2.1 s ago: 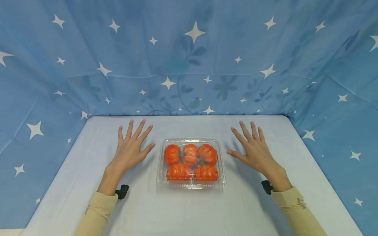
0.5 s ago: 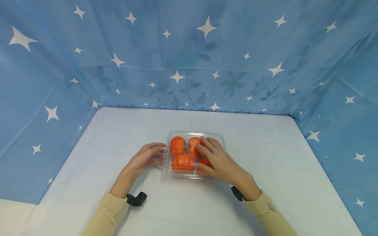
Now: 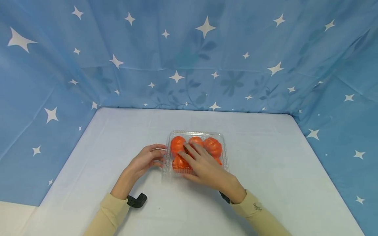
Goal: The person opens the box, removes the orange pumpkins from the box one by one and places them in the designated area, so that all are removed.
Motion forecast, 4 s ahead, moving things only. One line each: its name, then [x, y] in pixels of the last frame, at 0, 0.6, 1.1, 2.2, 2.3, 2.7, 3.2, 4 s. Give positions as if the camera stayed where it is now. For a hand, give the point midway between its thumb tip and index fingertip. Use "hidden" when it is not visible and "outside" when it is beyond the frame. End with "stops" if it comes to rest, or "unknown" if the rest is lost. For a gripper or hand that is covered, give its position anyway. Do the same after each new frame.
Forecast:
right hand: [185, 165] [178, 166] [178, 166] [185, 167] [187, 167] [196, 168] [206, 168] [223, 160]

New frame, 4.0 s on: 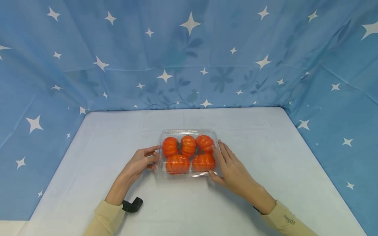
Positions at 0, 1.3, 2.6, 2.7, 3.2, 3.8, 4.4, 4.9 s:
clear plastic clamshell box: [188, 154] [188, 153] [188, 153] [188, 153] [187, 154] [185, 162] stops
right hand: [215, 158] [220, 161] [220, 116] [219, 114] [217, 108] [211, 114] [212, 120] [212, 123]

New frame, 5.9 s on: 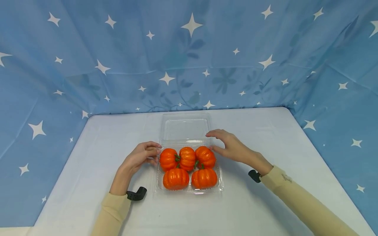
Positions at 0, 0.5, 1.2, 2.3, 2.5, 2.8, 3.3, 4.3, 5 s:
small orange pumpkin: [205, 157] [205, 157] [201, 153] [203, 153] [203, 154] [205, 152] [206, 149] [210, 140] [214, 133]
right hand: [213, 142] [208, 158] [206, 159] [205, 160] [205, 159] [206, 158] [210, 153] [216, 142] [221, 134]

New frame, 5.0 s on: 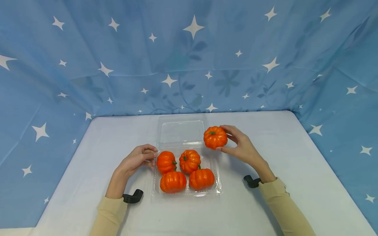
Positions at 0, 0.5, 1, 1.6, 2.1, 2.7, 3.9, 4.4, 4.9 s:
small orange pumpkin: [215, 138] [223, 135] [228, 135] [230, 136] [231, 138] stops
right hand: [223, 138] [231, 135] [236, 134] [238, 136] [239, 137] [240, 140] [241, 135] [239, 134] [224, 139]

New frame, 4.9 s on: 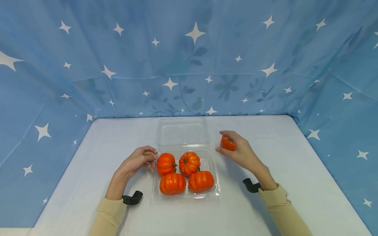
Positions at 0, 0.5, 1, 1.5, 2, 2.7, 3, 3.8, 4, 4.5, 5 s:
right hand: [224, 142] [207, 152] [196, 160] [194, 163] [191, 165] [189, 166] [188, 166] [190, 166] [190, 166] [191, 166] [193, 161]

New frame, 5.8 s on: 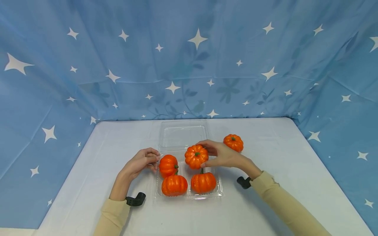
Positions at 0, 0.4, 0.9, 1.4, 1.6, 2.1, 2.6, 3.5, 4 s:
small orange pumpkin: [196, 157] [201, 153] [209, 149] [219, 146] [224, 143] [234, 135] [243, 129] [248, 131] [245, 134]
right hand: [203, 156] [208, 152] [217, 149] [227, 146] [232, 143] [243, 135] [252, 129] [259, 130] [254, 133]

